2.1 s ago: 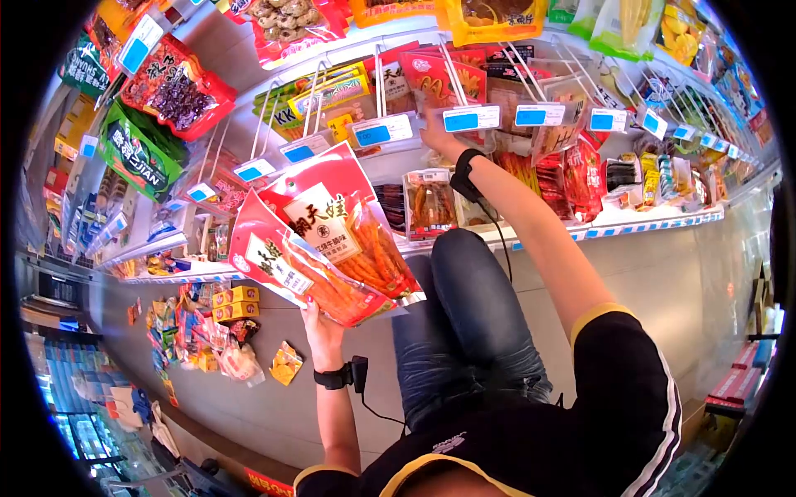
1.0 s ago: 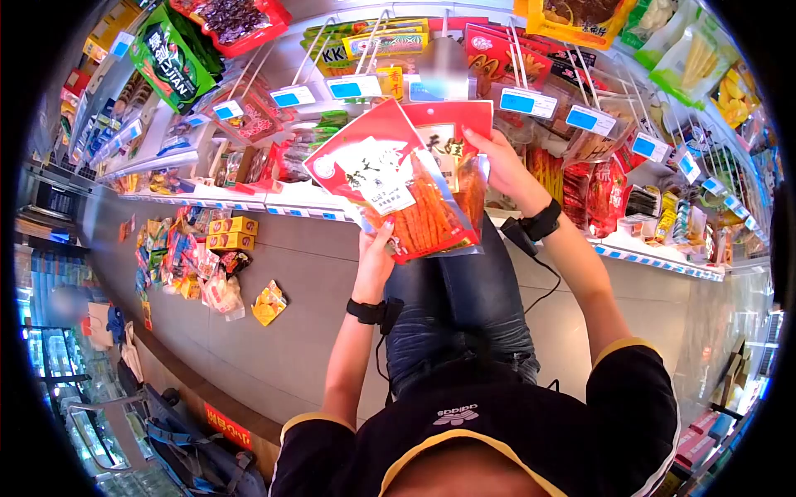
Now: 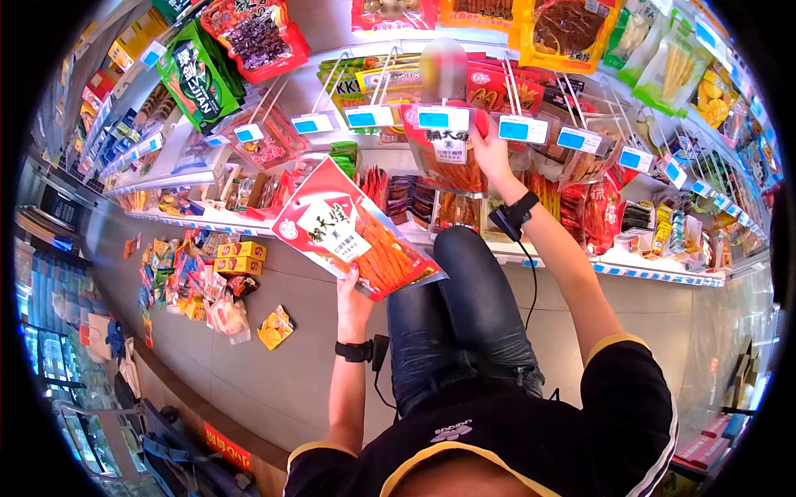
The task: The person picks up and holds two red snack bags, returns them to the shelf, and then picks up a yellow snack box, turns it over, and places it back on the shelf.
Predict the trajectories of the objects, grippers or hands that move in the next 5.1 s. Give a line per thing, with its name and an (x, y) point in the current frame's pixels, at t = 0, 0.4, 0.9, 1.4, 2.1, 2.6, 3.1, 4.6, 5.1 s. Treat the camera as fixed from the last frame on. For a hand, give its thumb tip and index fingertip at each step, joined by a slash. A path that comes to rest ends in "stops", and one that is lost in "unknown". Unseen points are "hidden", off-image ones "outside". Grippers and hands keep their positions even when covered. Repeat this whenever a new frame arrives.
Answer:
red spicy-strip snack bag: (446, 149) (445, 141) (448, 100) (447, 91) stops
red spicy-strip snack bag: (353, 232) (355, 233) (362, 230) (421, 205) (446, 193) (500, 190) (483, 172) (446, 142) (448, 144)
left hand: (356, 267)/(351, 246) (357, 269)/(352, 249) (367, 266)/(361, 246) (415, 244)/(413, 236) (414, 181)/(413, 173) (417, 127)/(420, 124) (419, 124)/(428, 125) stops
right hand: (470, 125)/(473, 112) (467, 109)/(472, 100) (479, 109)/(493, 105) (452, 187)/(444, 168) (473, 180)/(474, 164) (529, 171)/(530, 158) (502, 157)/(500, 148) (469, 118)/(473, 115) (469, 123)/(473, 119)

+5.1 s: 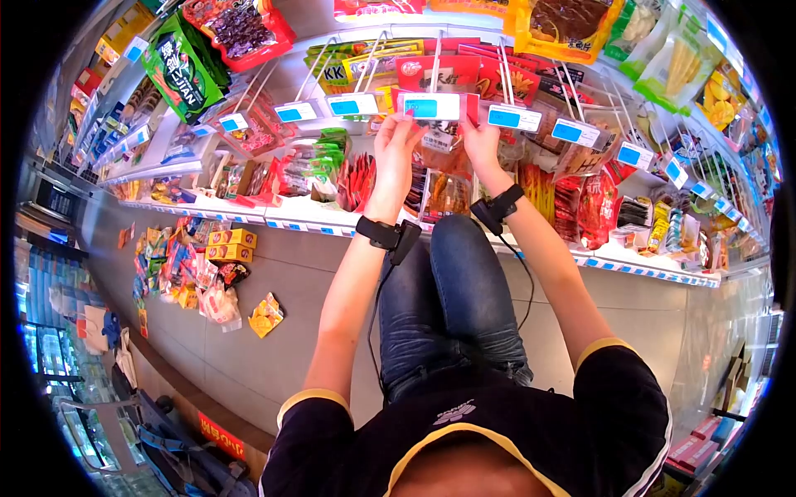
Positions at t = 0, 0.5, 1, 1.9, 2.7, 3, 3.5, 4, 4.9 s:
red spicy-strip snack bag: (438, 132) (446, 134) (443, 131) (440, 90) (445, 108) (445, 108) (445, 108) hidden hidden
left hand: (405, 119)/(409, 118) (406, 96)/(418, 97) (398, 91)/(406, 91) (397, 117)/(404, 117) (335, 176)/(341, 169) (309, 251)/(313, 248) (272, 328)/(275, 328) (87, 435)/(95, 439) (203, 380)/(206, 381)
right hand: (459, 111)/(463, 107) (460, 108)/(469, 104) (459, 106)/(466, 100) (457, 82)/(463, 82) (460, 119)/(479, 113) (473, 168)/(483, 160) (491, 173)/(495, 180) (73, 122)/(87, 110) (205, 308)/(206, 302)

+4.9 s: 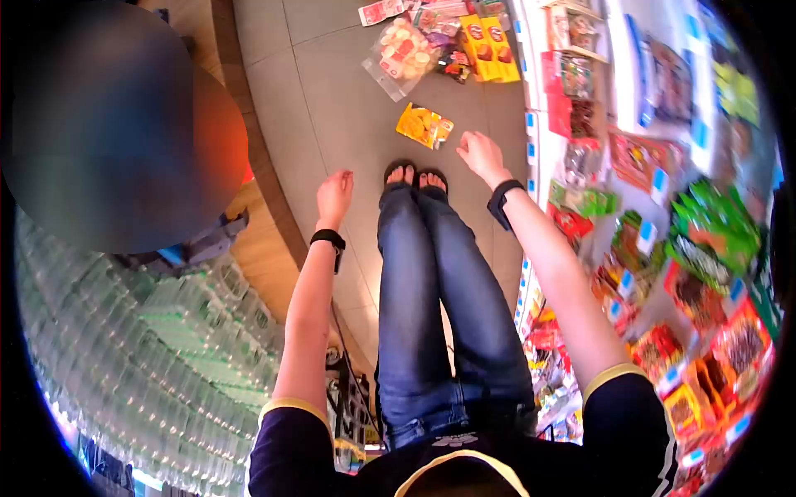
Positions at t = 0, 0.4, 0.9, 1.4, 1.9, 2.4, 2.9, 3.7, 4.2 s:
yellow dried mango pouch: (424, 125) (422, 124) (436, 112) hidden outside outside outside (542, 488) (548, 475)
left hand: (351, 176)/(349, 175) (409, 118)/(400, 102) (418, 114)/(411, 107) unknown
right hand: (459, 151)/(466, 146) (434, 125)/(444, 115) (468, 103)/(473, 101) unknown

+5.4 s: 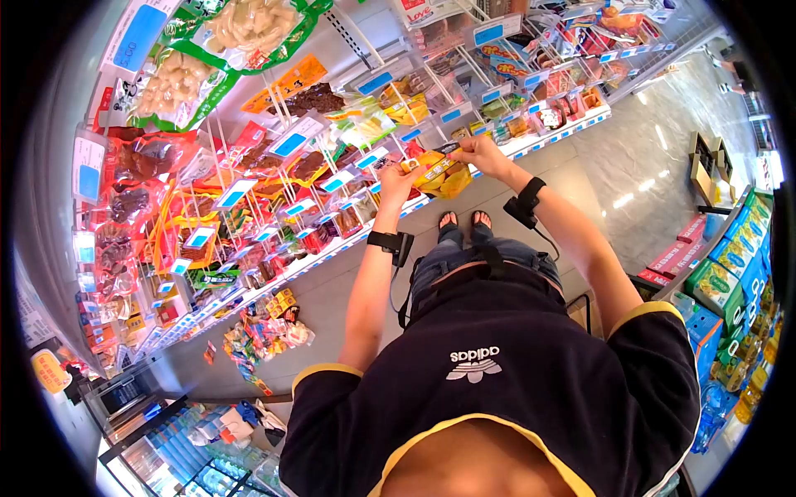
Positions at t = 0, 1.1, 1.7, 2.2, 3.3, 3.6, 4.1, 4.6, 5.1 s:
yellow dried mango pouch: (440, 173) (457, 154) (433, 128) (425, 123) hidden hidden (442, 137) (435, 108) (427, 100)
left hand: (424, 167)/(424, 165) (410, 138)/(406, 147) (404, 146)/(405, 146) (407, 144)/(409, 145) (403, 150)/(404, 151) (405, 149)/(406, 149) (406, 137)/(408, 134) (408, 141)/(406, 146) (411, 141)/(411, 143)
right hand: (452, 157)/(468, 161) (459, 145)/(467, 149) (435, 129)/(433, 133) (429, 124)/(426, 124) (424, 126)/(429, 123) (425, 122)/(425, 123) (433, 134)/(432, 133) (431, 115)/(432, 107) (426, 116)/(430, 110)

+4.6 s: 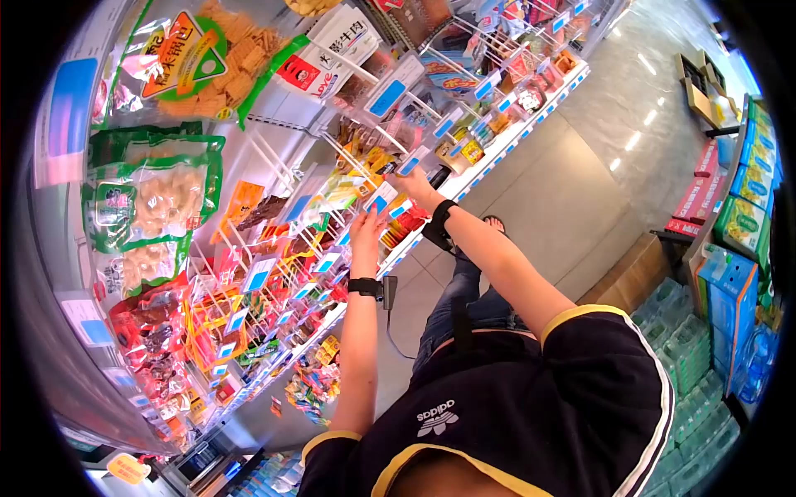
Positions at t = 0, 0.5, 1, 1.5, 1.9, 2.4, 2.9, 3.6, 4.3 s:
yellow dried mango pouch: (384, 171) (377, 162) (369, 163) (358, 177) (358, 177) hidden hidden hidden hidden
left hand: (374, 209)/(373, 215) (376, 209)/(378, 210) (351, 261)/(354, 257) (349, 337)/(348, 334) (406, 395)/(405, 392) (438, 444)/(440, 441) (390, 457)/(391, 457) (328, 468)/(330, 468) (279, 432)/(278, 431)
right hand: (386, 176)/(385, 164) (384, 176)/(386, 166) (372, 159)/(376, 152) (397, 179)/(399, 177) (371, 272)/(369, 270) (329, 366)/(337, 360) (293, 415)/(292, 414) (269, 438)/(270, 437) (264, 402)/(265, 400)

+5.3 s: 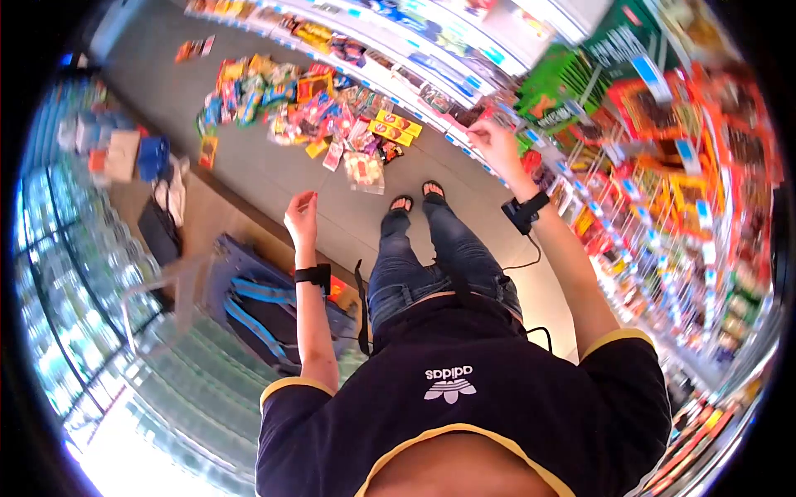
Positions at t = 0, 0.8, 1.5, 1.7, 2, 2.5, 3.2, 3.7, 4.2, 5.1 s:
yellow chocolate cake box: (399, 123) (399, 123) (398, 122) (398, 122) (398, 119) (392, 125) (353, 162) (354, 162) (378, 153) (375, 150)
left hand: (314, 197)/(310, 193) (338, 202)/(331, 201) (366, 152)/(360, 145) (371, 152)/(366, 146) (370, 154)/(366, 147) (371, 154)/(355, 145) (343, 173)/(335, 172) (344, 173)/(338, 173) (362, 159)/(356, 157) (362, 165)/(350, 157)
right hand: (471, 136)/(472, 131) (394, 116)/(396, 113) (399, 129)/(392, 113) (401, 131)/(398, 114) (404, 129)/(402, 116) (403, 124)/(394, 113) (390, 132)/(387, 120) (398, 146)/(394, 126) (385, 139)/(381, 128) (387, 144)/(379, 126)

